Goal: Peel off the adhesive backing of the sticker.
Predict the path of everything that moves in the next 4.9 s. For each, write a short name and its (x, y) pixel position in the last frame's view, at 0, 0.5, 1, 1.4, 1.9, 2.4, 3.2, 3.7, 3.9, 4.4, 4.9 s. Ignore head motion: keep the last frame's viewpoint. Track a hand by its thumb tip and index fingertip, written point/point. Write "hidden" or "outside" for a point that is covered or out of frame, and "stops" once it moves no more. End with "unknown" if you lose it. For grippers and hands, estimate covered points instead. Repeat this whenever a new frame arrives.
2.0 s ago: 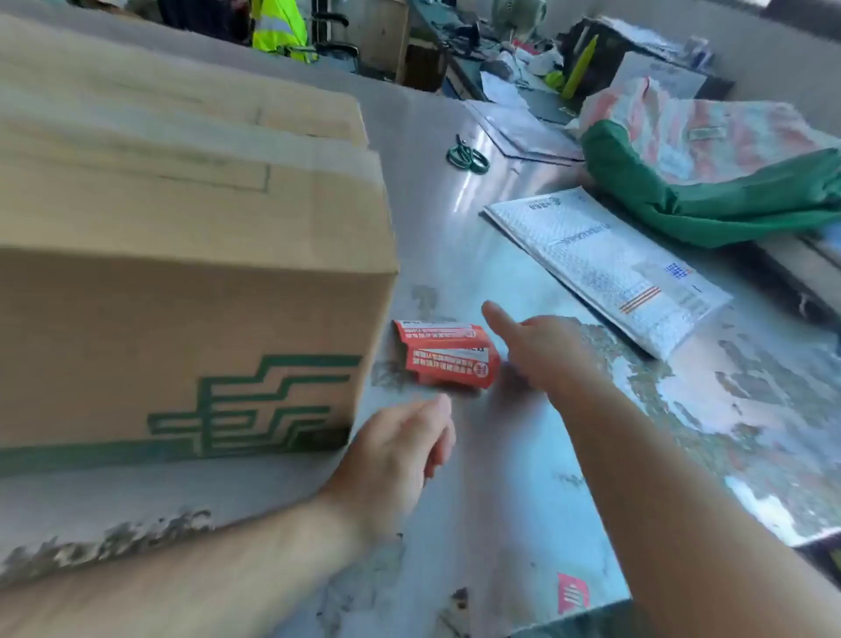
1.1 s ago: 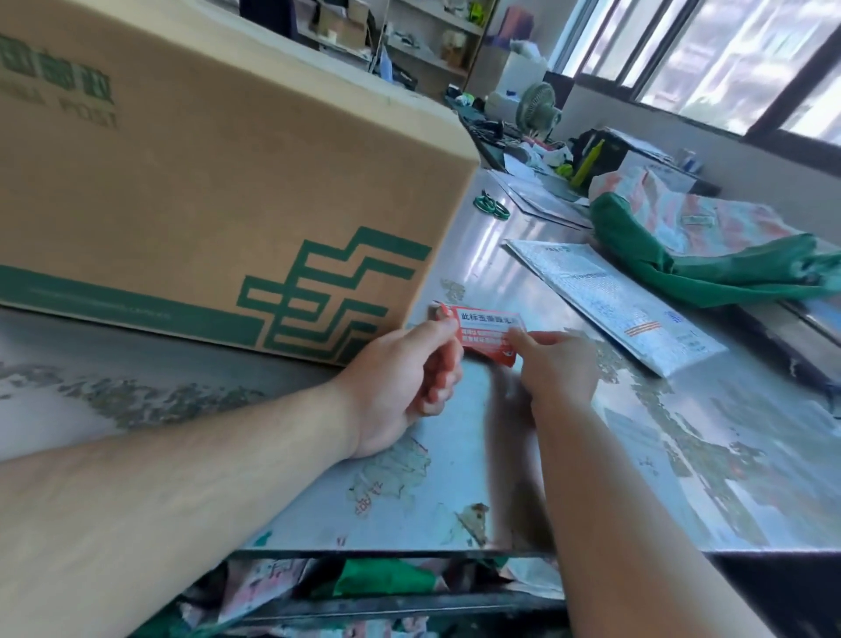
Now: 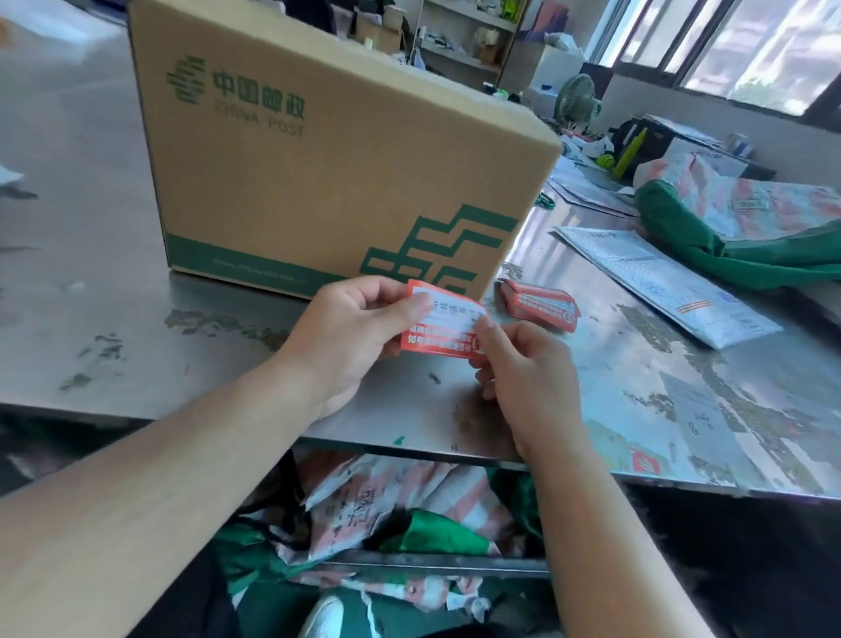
red and white sticker: (443, 321) (453, 333) (439, 324) (429, 320) (433, 312) (436, 324) (444, 330) (444, 336) (443, 338) (433, 329) (430, 332)
left hand: (424, 300)/(426, 304) (428, 312)/(418, 325) (415, 296)/(406, 315) (417, 291)/(400, 312) (416, 280)/(440, 300) (425, 306)/(432, 313) (438, 320)/(433, 322) (429, 324)/(429, 328) (426, 322)/(429, 329) (432, 321)/(435, 327) (433, 330)/(438, 332)
right hand: (483, 317)/(480, 357) (481, 318)/(474, 341) (473, 318)/(494, 316) (466, 324)/(428, 321) (477, 319)/(440, 311) (469, 333)/(439, 318) (494, 325)/(440, 321) (491, 325)/(440, 325) (487, 327)/(437, 327) (493, 322)/(440, 320) (484, 325)/(429, 321)

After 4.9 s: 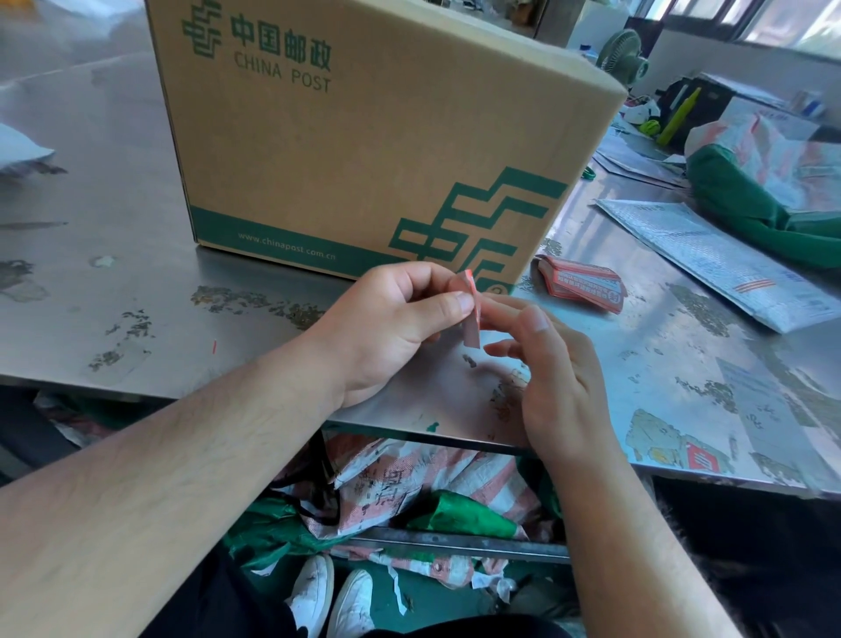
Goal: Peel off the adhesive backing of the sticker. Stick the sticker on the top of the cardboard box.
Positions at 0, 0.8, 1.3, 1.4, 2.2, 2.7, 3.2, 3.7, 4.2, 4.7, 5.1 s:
red and white sticker: (470, 308) (472, 311) (482, 313) (483, 314) (511, 311) (501, 312) (527, 293) (529, 299) (497, 270) (447, 112) outside
white red-edged backing paper: hidden (480, 309) (494, 329) (495, 330) (496, 298) (432, 303) (422, 291) (389, 264) hidden hidden hidden
left hand: (471, 306)/(476, 308) (470, 313)/(470, 321) (488, 330)/(482, 335) (485, 331)/(482, 336) (468, 264)/(462, 293) (440, 301)/(422, 300) (398, 292)/(420, 246) (431, 250)/(437, 247) (387, 175)/(434, 228) (415, 94)/(374, 101) outside
right hand: (530, 300)/(467, 296) (538, 297)/(466, 317) (513, 297)/(484, 324) (514, 298)/(484, 327) (540, 294)/(520, 304) (538, 295)/(518, 303) (572, 292)/(552, 276) (569, 294)/(548, 279) (549, 259)/(570, 289) (493, 104)/(513, 121) outside

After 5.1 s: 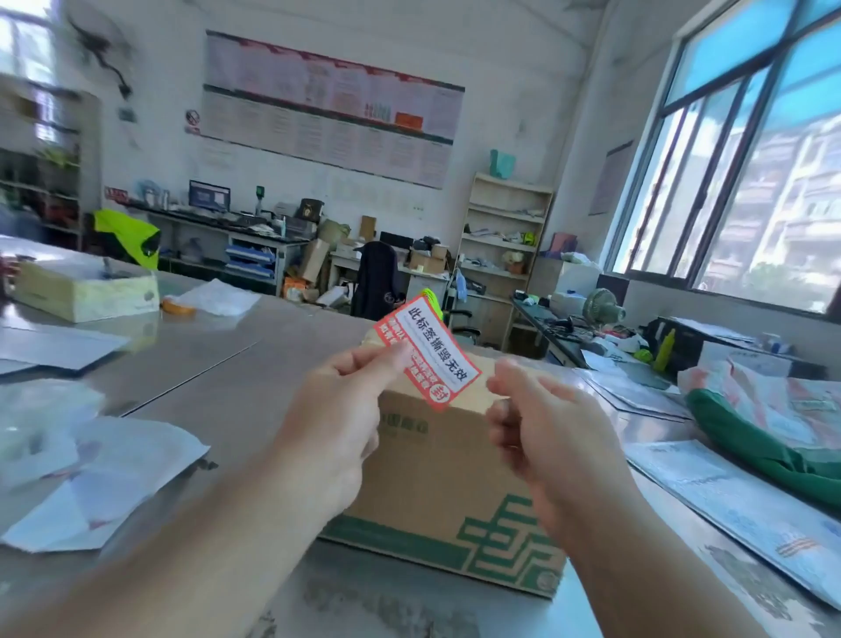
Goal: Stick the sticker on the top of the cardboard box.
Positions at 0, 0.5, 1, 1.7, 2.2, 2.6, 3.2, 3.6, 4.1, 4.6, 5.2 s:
red and white sticker: (427, 351) (427, 316) (421, 322) (411, 322) (418, 322) (412, 329) (401, 346) (404, 354) (401, 357) stops
left hand: (406, 341)/(409, 358) (405, 296)/(414, 327) (391, 281)/(382, 322) (384, 302)/(374, 321) (392, 304)/(381, 324) (387, 306)/(382, 323) (381, 333)/(363, 341) (385, 339)/(362, 340) (384, 341)/(363, 341) (377, 337)/(365, 352) (394, 343)/(364, 356)
right hand: (497, 362)/(479, 388) (459, 313)/(441, 344) (447, 323)/(439, 336) (428, 325)/(431, 343) (436, 330)/(441, 338) (435, 323)/(439, 341) (428, 339)/(443, 355) (427, 343)/(441, 356) (422, 350)/(444, 361) (421, 348)/(448, 357) (409, 355)/(443, 371)

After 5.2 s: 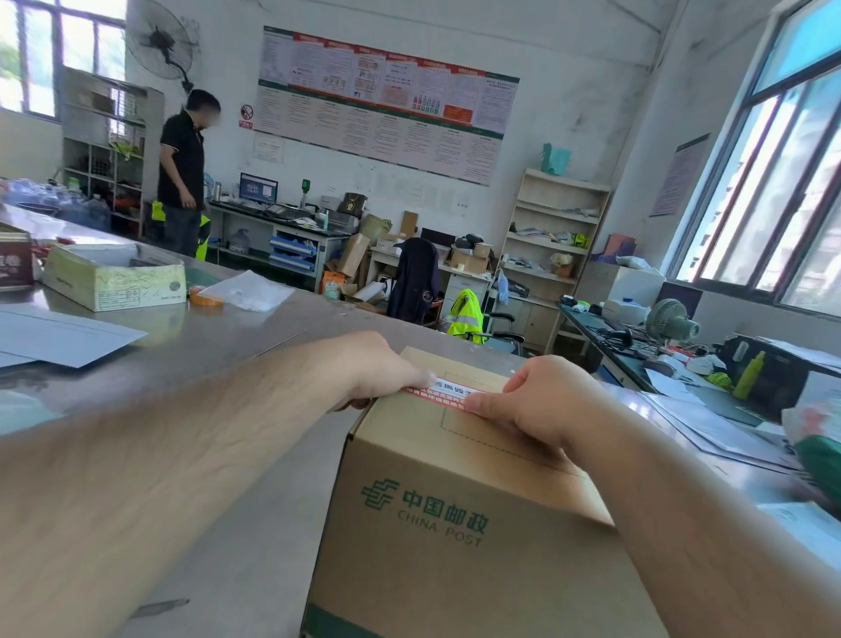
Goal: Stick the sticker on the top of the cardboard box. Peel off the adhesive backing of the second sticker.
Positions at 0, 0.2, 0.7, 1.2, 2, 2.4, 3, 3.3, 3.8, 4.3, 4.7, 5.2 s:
left hand: (439, 372)/(398, 385) (440, 367)/(400, 380) (439, 380)/(399, 398) (437, 403)/(377, 375) outside outside outside outside outside outside outside outside
right hand: (460, 392)/(505, 415) (473, 382)/(514, 401) (455, 400)/(491, 416) (478, 406)/(512, 428) outside outside outside outside outside outside outside outside

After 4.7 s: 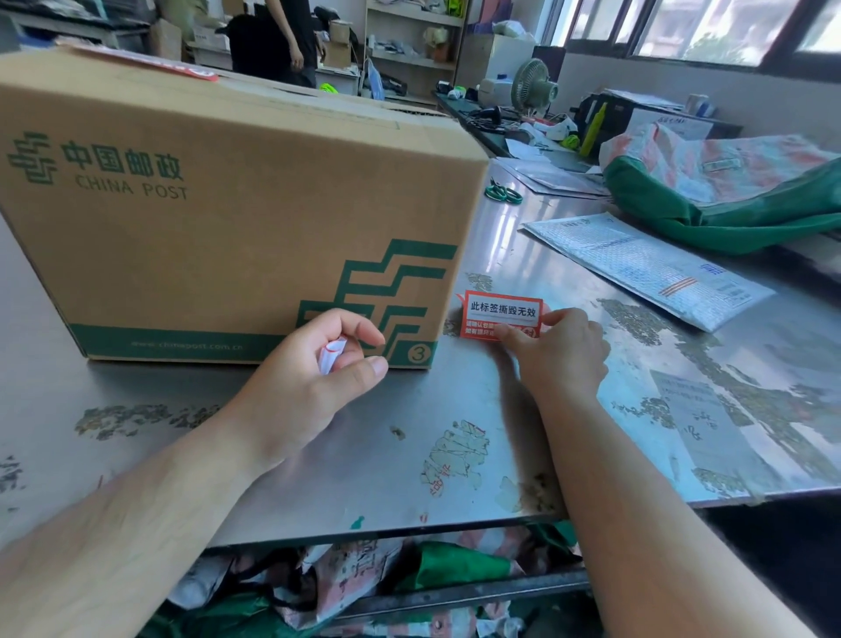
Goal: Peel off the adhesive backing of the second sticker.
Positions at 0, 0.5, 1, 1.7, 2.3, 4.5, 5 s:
red and white sticker: (502, 317) (511, 317) (406, 353) (334, 369) (326, 370) (306, 387) (306, 383)
white red-edged backing paper: (331, 354) (315, 357) (285, 363) (242, 371) (240, 369) (233, 373) (234, 377)
left hand: (380, 360)/(381, 344) (372, 352)/(365, 349) (273, 296)/(316, 338) (308, 349)/(309, 371) (303, 348)/(276, 381) (310, 381)/(313, 376) (300, 384)/(306, 386)
right hand: (501, 319)/(546, 318) (529, 328)/(529, 331) (445, 374)/(432, 361) (377, 357)/(381, 368) (377, 358)/(377, 359) (358, 402)/(319, 373) unknown

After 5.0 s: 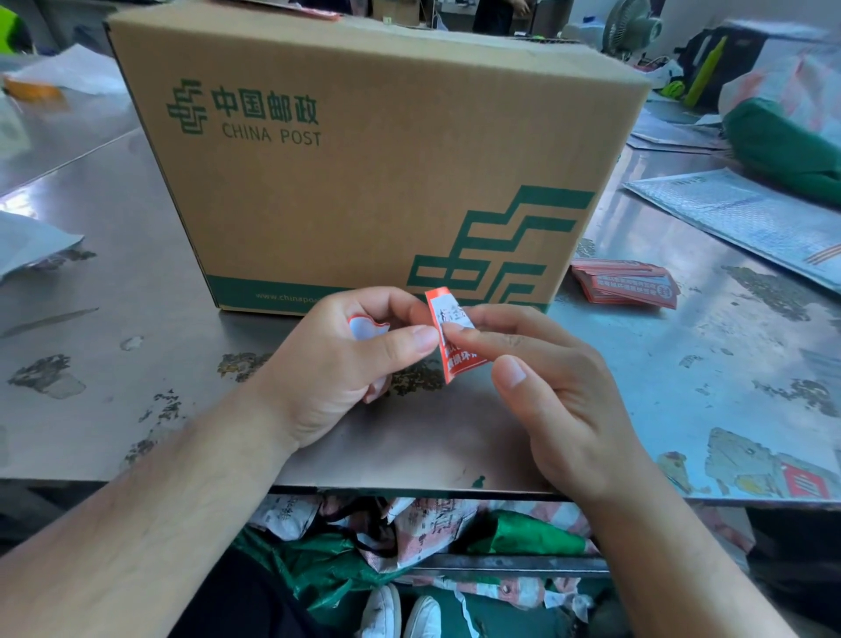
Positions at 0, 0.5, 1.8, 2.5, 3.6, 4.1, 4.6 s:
red and white sticker: (455, 334) (452, 336) (448, 338) (463, 354) (484, 339) (465, 351) (492, 321)
white red-edged backing paper: (368, 328) (373, 328) (382, 326) (403, 347) (377, 326) (385, 330) hidden
white red-edged backing paper: hidden hidden (443, 325) (475, 364) (452, 335) (430, 343) (393, 318)
left hand: (433, 338)/(435, 341) (447, 343)/(439, 335) (445, 340)/(441, 343) (466, 366)/(459, 369) (436, 335)/(428, 340) (448, 327)/(424, 350) (362, 317)/(361, 288)

